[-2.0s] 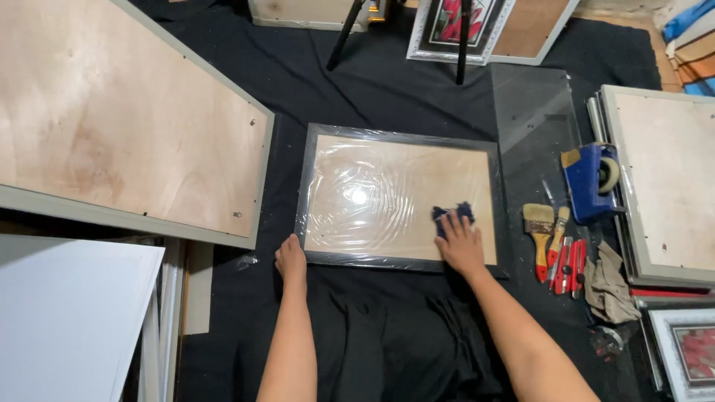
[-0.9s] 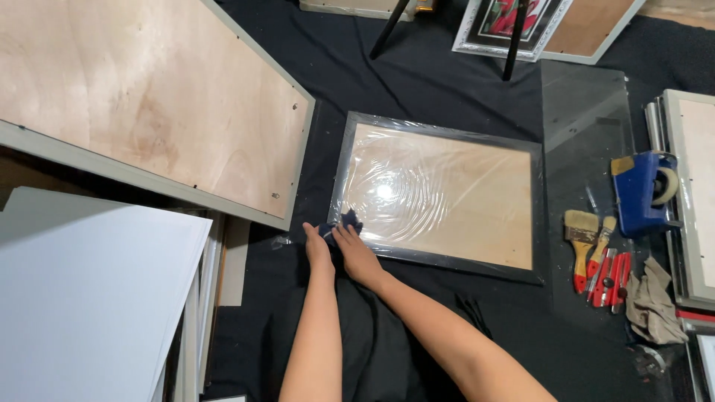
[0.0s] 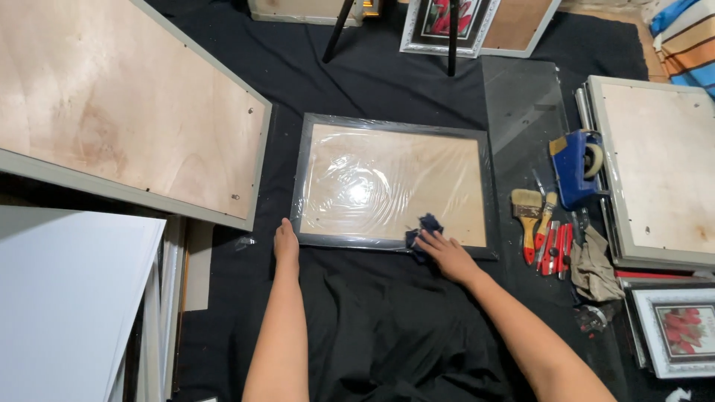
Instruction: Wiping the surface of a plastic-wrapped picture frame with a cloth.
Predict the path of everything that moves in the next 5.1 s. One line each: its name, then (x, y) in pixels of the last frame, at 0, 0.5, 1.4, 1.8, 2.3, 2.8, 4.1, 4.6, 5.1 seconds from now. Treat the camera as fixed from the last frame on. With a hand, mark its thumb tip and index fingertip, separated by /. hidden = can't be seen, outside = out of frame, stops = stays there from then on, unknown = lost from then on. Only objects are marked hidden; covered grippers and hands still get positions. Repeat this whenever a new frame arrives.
dark blue cloth: (423, 234) (483, 236) (482, 228) (364, 201) (317, 191) (467, 197) (311, 171) (346, 168) (476, 176)
left hand: (283, 215)/(285, 223) (291, 216)/(283, 223) (286, 214)/(286, 224) (292, 208)/(288, 212) (287, 208)/(284, 211) (289, 209)/(287, 211) (289, 198)/(291, 205) (301, 200)/(290, 202) (299, 199)/(290, 202)
right hand: (438, 259)/(415, 238) (485, 247)/(491, 229) (470, 239)/(482, 224) (345, 223)/(352, 202) (310, 216)/(306, 198) (465, 216)/(458, 199) (308, 191)/(304, 172) (339, 190)/(337, 173) (460, 183)/(474, 173)

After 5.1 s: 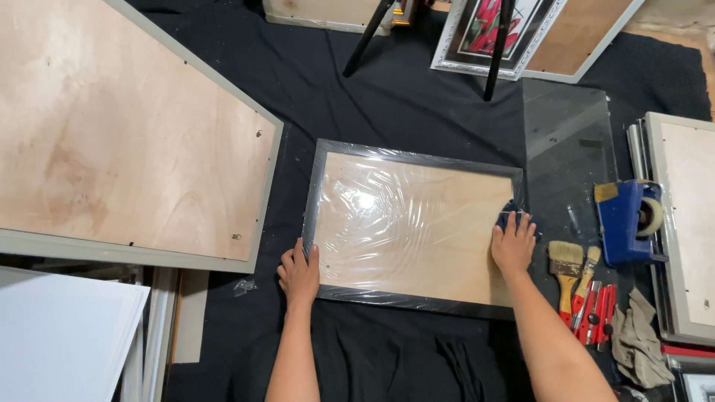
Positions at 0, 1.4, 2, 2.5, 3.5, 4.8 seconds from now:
dark blue cloth: (515, 218) (518, 184) (355, 152) (330, 182) (345, 167) (437, 275)
left hand: (313, 243)/(301, 241) (320, 249)/(294, 242) (309, 243)/(286, 237) (296, 234)/(282, 232) (317, 232)/(307, 226) (320, 256)/(295, 248)
right hand: (496, 225)/(512, 213) (500, 191)/(522, 178) (347, 178)/(346, 155) (323, 209)/(319, 187) (344, 190)/(336, 170) (415, 291)/(424, 269)

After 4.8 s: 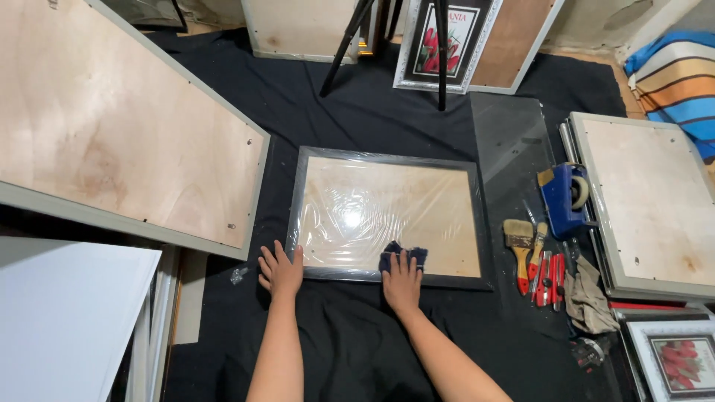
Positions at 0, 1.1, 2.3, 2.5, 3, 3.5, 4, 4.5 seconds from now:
dark blue cloth: (402, 257) (372, 158) (402, 161) (396, 195) (412, 224) (424, 188) (443, 213) (466, 179)
right hand: (385, 271)/(392, 254) (358, 172)/(365, 154) (388, 173)/(396, 156) (387, 214)/(388, 196) (408, 242)/(405, 221) (416, 203)/(419, 185) (438, 230)/(438, 212) (455, 190)/(463, 174)

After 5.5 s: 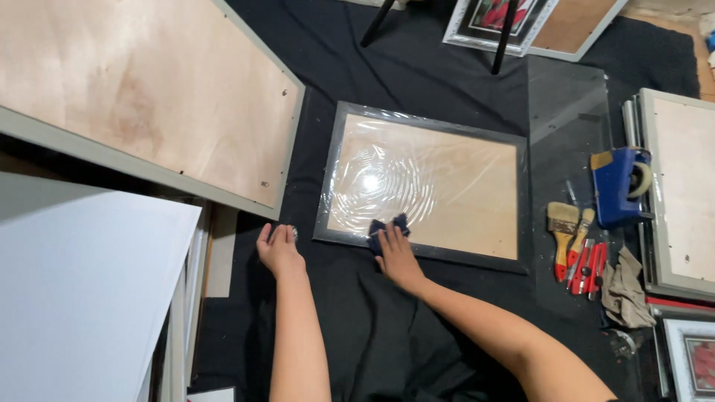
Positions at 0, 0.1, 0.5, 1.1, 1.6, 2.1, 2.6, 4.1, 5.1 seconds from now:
dark blue cloth: (388, 231) (353, 222) (332, 200) (518, 228) (382, 176) (408, 187) (508, 214) (517, 161) (341, 189)
small clear plastic scrap: (292, 233) (296, 224) (300, 205) (313, 171) (295, 175) stops
left hand: (284, 228)/(266, 225) (268, 218)/(272, 223) (295, 205)/(297, 199) (330, 199)/(323, 182) (286, 203)/(272, 196) (342, 209)/(333, 201) (326, 211)/(313, 208) (354, 209)/(326, 192) (305, 185)/(308, 181)
right hand: (378, 256)/(380, 229) (351, 249)/(342, 223) (325, 226)/(317, 206) (498, 232)/(517, 221) (360, 193)/(373, 173) (399, 209)/(396, 190) (480, 217)/(500, 209) (502, 161)/(520, 152) (335, 222)/(326, 199)

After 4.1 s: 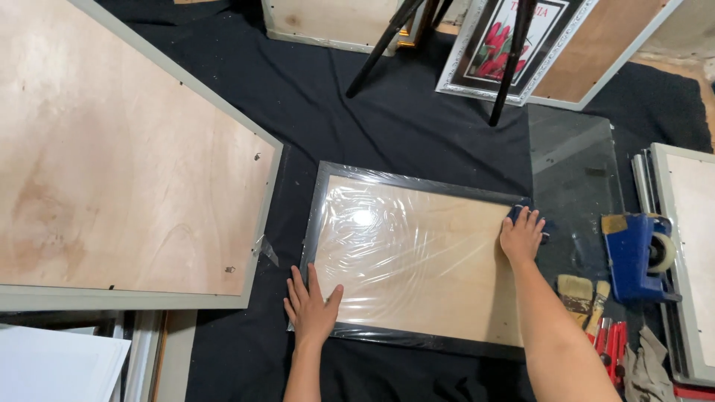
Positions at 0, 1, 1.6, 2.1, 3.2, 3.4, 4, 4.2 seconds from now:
dark blue cloth: (525, 219) (324, 265) (383, 185) (405, 281) (484, 217) (498, 211) (524, 283) (521, 223)
left hand: (340, 289)/(308, 266) (279, 270)/(285, 259) (312, 266)/(312, 258) (321, 272)/(301, 271) (316, 280)/(298, 269) (314, 281)/(298, 271) (313, 287)/(295, 271) (314, 289)/(293, 272)
right hand: (508, 219)/(528, 207) (317, 307)/(307, 278) (365, 209)/(371, 184) (406, 313)/(394, 289) (471, 240)/(474, 217) (477, 226)/(488, 204) (510, 302)/(518, 277) (505, 237)/(516, 217)

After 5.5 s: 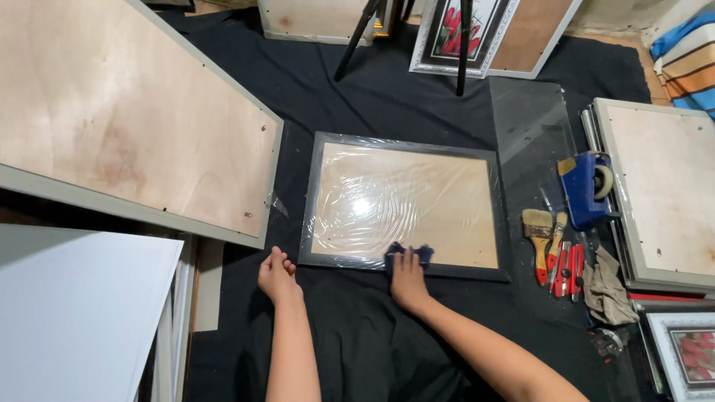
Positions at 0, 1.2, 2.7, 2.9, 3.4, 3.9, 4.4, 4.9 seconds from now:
dark blue cloth: (408, 256) (434, 230) (321, 158) (345, 142) (483, 174) (467, 265) (428, 266) (509, 280)
left hand: (275, 248)/(276, 252) (301, 237)/(299, 237) (330, 227)/(299, 227) (329, 230)/(298, 229) (328, 234)/(294, 229) (331, 233)/(300, 233) (331, 252)/(322, 244) (296, 260)/(282, 254)
right hand: (400, 276)/(398, 254) (411, 245)/(421, 227) (309, 179)/(311, 157) (335, 159)/(336, 139) (468, 185)/(480, 168) (445, 276)/(460, 261) (448, 248)/(434, 250) (504, 272)/(511, 271)

